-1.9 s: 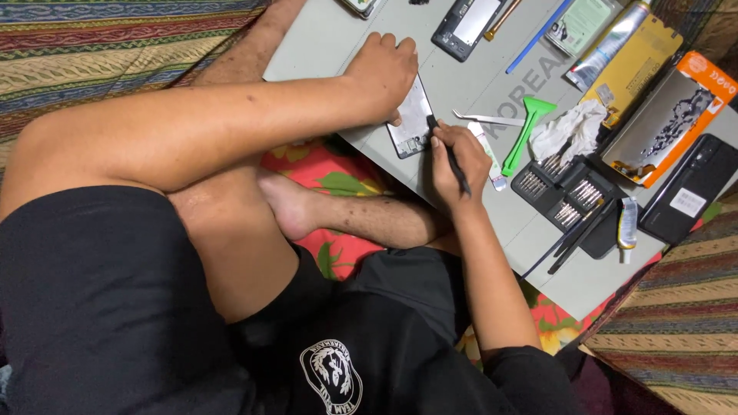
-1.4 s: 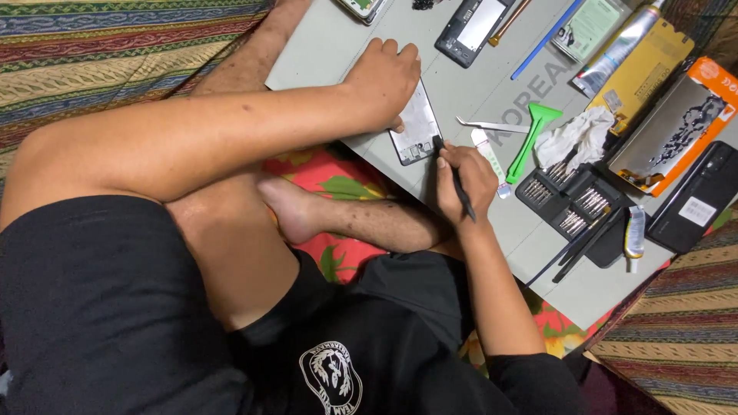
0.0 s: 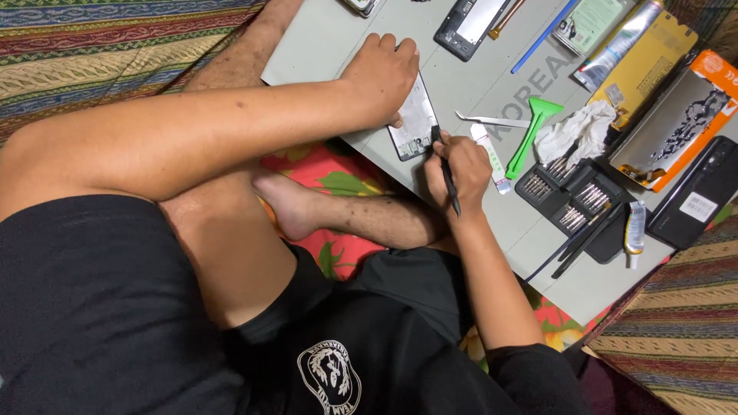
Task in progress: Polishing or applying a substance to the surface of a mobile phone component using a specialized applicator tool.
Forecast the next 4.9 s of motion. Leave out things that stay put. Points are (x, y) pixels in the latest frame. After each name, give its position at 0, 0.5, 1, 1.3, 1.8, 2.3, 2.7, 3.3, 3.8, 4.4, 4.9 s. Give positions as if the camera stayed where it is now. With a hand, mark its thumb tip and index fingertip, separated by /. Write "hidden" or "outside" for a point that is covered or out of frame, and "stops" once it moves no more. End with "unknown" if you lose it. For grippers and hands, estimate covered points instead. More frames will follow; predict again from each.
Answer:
black pry tool: (447, 172) (449, 176) (448, 168) (447, 175) (447, 168) (447, 176) (464, 183) (453, 183) (438, 165) (440, 175) (594, 209)
left hand: (394, 115)/(400, 55) (394, 114)/(399, 54) (392, 114)/(399, 55) (393, 114)/(397, 56) (392, 114)/(396, 57) (392, 114)/(396, 55) (393, 118)/(398, 57) (409, 103)/(418, 89) (397, 113)/(424, 97) (397, 117)/(424, 97) (400, 120)/(428, 102)
right hand: (436, 157)/(438, 154) (440, 158)/(442, 159) (440, 151)/(442, 154) (439, 153)/(441, 156) (440, 150)/(441, 154) (442, 153)/(444, 156) (453, 157)/(455, 159) (458, 185)/(473, 155) (449, 160)/(445, 143) (449, 170)/(450, 150) (575, 203)/(580, 190)

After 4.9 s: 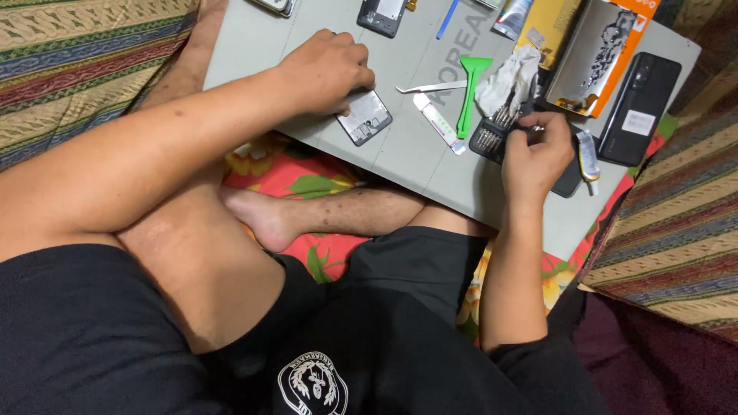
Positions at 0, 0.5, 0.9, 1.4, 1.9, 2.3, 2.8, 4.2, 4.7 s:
black pry tool: (525, 124) (511, 121) (500, 117) (487, 114) stops
blue plastic spudger: (453, 7) (453, 7) outside (460, 81) (403, 138) (402, 136) (405, 130) (396, 126) (398, 131)
right hand: (523, 135)/(523, 122) (453, 43)/(462, 39) (455, 24)/(454, 18) (423, 93)/(432, 89) (382, 122)/(387, 121) (380, 120)/(387, 120) (381, 118)/(391, 120) (375, 113)/(385, 117) (375, 113)/(383, 117)

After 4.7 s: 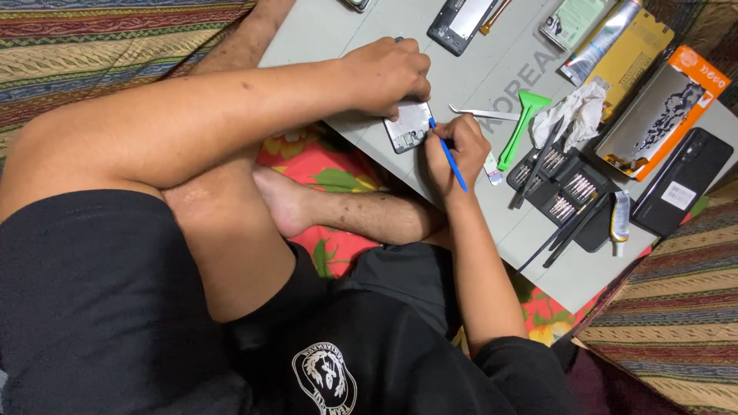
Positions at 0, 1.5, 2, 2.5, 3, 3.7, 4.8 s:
phone frame with silver plate: (401, 104) (398, 111) (406, 107) (406, 101) (410, 108) (422, 65) (454, 97)
blue plastic spudger: (449, 156) (342, 170) (331, 169) (450, 190) (473, 200) (470, 142) (514, 167)
left hand: (392, 113)/(419, 94) (389, 115)/(416, 97) (393, 118)/(422, 98) (378, 127)/(418, 102) (384, 133)/(418, 107) (409, 65)/(435, 59) (457, 136)/(478, 71)
right hand: (433, 134)/(441, 140) (333, 196)/(347, 178) (341, 190)/(332, 166) (429, 200)/(431, 196) (449, 168)/(455, 163) (464, 111)/(456, 102) (494, 128)/(497, 124)

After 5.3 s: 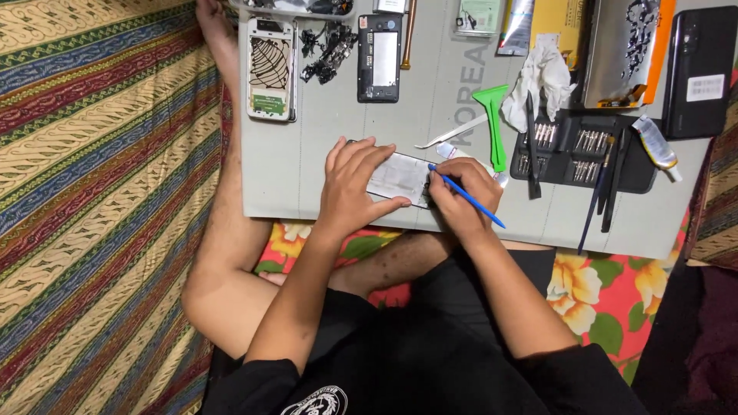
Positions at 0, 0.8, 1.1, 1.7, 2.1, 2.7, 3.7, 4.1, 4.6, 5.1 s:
blue plastic spudger: (466, 196) (464, 184) (465, 184) (466, 186) (468, 186) (468, 184) (475, 190) (476, 194) (480, 187) (473, 185)
right hand: (436, 170)/(439, 173) (430, 169)/(434, 170) (431, 171)/(436, 173) (433, 170)/(438, 175) (432, 169)/(438, 176) (428, 168)/(435, 177) (462, 187)/(461, 178) (447, 183)/(443, 179) (445, 176)/(449, 176) (441, 174)/(443, 172)

